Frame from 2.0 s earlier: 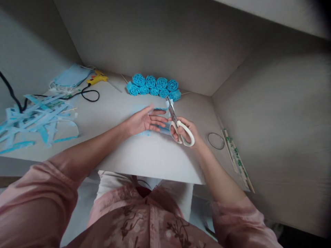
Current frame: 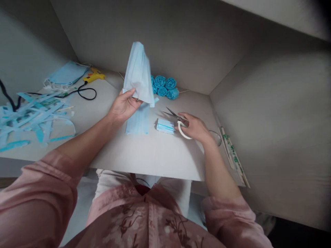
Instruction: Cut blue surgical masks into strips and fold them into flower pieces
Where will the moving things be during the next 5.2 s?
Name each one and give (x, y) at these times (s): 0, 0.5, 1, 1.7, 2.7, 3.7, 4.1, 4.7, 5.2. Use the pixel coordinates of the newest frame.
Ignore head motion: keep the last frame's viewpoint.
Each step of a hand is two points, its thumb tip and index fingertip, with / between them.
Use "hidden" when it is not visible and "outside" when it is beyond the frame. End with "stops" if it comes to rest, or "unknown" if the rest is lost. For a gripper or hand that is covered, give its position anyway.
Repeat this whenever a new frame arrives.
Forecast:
white-handled scissors: (179, 121) (189, 120) (189, 131) (189, 131) (189, 131) (180, 132) (159, 133) (157, 122) (159, 123)
light blue pleated surgical mask: (139, 74) (159, 100) (164, 110) (162, 121) (150, 100) (137, 91) (137, 89) (138, 86) (140, 87)
left hand: (137, 90)/(140, 81) (153, 109)/(156, 101) (157, 117)/(159, 113) (160, 122)/(163, 112) (158, 113)/(157, 106) (148, 99)/(145, 94) (148, 97)/(145, 94) (150, 98)/(148, 92) (151, 100)/(149, 94)
right hand: (176, 128)/(177, 116) (189, 117)/(193, 115) (188, 100)/(179, 96) (163, 98)/(169, 104) (167, 125)/(165, 112) (186, 128)/(172, 124) (164, 126)/(153, 128) (160, 123)/(155, 119) (161, 126)/(156, 119)

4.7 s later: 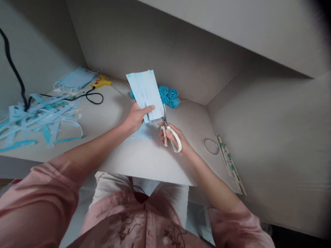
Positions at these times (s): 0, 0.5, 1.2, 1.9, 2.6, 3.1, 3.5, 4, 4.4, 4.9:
light blue pleated surgical mask: (146, 95) (148, 96) (148, 96) (148, 96) (149, 98) (154, 100) stops
left hand: (157, 106)/(154, 100) (158, 108)/(155, 102) (159, 109)/(155, 102) (158, 109)/(154, 102) (161, 112)/(157, 105) (164, 116)/(158, 107) (164, 116)/(158, 107) (163, 116)/(158, 107) (162, 113)/(158, 107) (162, 114)/(156, 104)
right hand: (165, 129)/(159, 125) (166, 132)/(160, 126) (167, 133)/(160, 127) (166, 132)/(160, 127) (168, 132)/(160, 127) (168, 131)/(168, 118) (168, 131)/(174, 116) stops

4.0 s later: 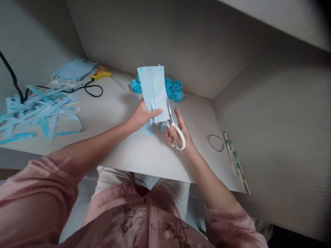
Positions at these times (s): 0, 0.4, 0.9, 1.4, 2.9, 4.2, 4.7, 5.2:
light blue pleated surgical mask: (154, 93) (153, 94) (155, 95) (157, 97) (153, 100) (159, 109) (155, 110) (158, 118)
left hand: (165, 110)/(159, 100) (164, 106)/(159, 100) (164, 107)/(157, 97) (165, 109)/(159, 99) (161, 103)/(155, 97) (165, 111)/(158, 102) (162, 103)/(154, 90) (164, 111)/(159, 95)

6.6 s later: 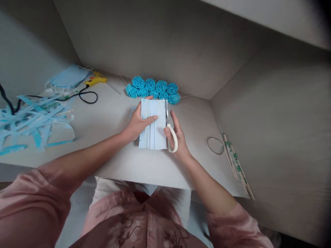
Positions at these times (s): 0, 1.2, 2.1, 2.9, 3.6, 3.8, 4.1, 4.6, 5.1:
white-handled scissors: (169, 127) (171, 125) (172, 124) (187, 121) (191, 117) (208, 106) (202, 102) (189, 110) (191, 117)
light blue pleated surgical mask: (154, 124) (153, 126) (152, 118) (29, 69) (152, 136) (169, 92) (165, 99) (160, 78) (151, 94)
left hand: (160, 116)/(153, 98) (160, 119)/(154, 101) (155, 114)/(149, 96) (50, 64)/(52, 70) (157, 111)/(161, 93) (151, 112)/(165, 103) (175, 105)/(181, 98) (173, 78)/(182, 83) (163, 98)/(168, 98)
right hand: (165, 126)/(171, 110) (169, 123)/(169, 111) (172, 121)/(170, 111) (188, 128)/(178, 112) (175, 125)/(178, 108) (192, 105)/(194, 96) (186, 102)/(190, 88) (178, 111)/(178, 97) (183, 120)/(183, 110)

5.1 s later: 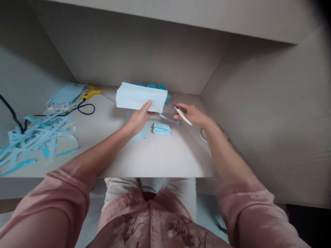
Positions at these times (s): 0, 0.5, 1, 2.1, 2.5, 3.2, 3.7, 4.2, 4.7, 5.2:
white-handled scissors: (180, 112) (176, 105) (181, 107) (193, 121) stops
light blue pleated surgical mask: (141, 97) (153, 108) (161, 109) (141, 111) (155, 108) (157, 110) (155, 112) (160, 107) (161, 105) (163, 105)
left hand: (151, 99)/(156, 99) (161, 117)/(164, 118) (153, 110)/(157, 113) unknown
right hand: (173, 116)/(173, 107) (167, 109)/(167, 101) (176, 111)/(179, 103) (159, 121)/(153, 109) (171, 107)/(171, 100) (174, 104)/(179, 113) (174, 104)/(175, 113) (179, 102)/(179, 111) (180, 102)/(183, 112) (183, 100)/(184, 111)

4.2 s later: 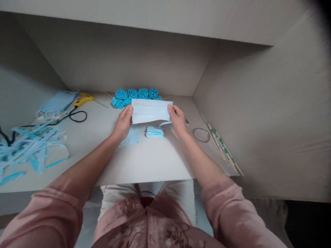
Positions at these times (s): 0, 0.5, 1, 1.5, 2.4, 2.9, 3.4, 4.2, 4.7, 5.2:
light blue pleated surgical mask: (151, 111) (151, 109) (154, 110) (149, 109) (147, 123) (151, 121) (150, 121) (148, 112) (140, 105) (150, 107)
left hand: (132, 106)/(138, 108) (139, 112)/(136, 102) (134, 107)/(133, 99) (148, 119)/(152, 111) (148, 119)/(147, 115) (141, 113)/(146, 119) unknown
right hand: (169, 105)/(171, 114) (170, 105)/(174, 115) (173, 104)/(175, 114) (169, 106)/(169, 114) (160, 115)/(155, 119) (163, 109)/(168, 119) (161, 110)/(165, 119) (162, 109)/(168, 119) (166, 106)/(155, 108) (169, 105)/(170, 115)

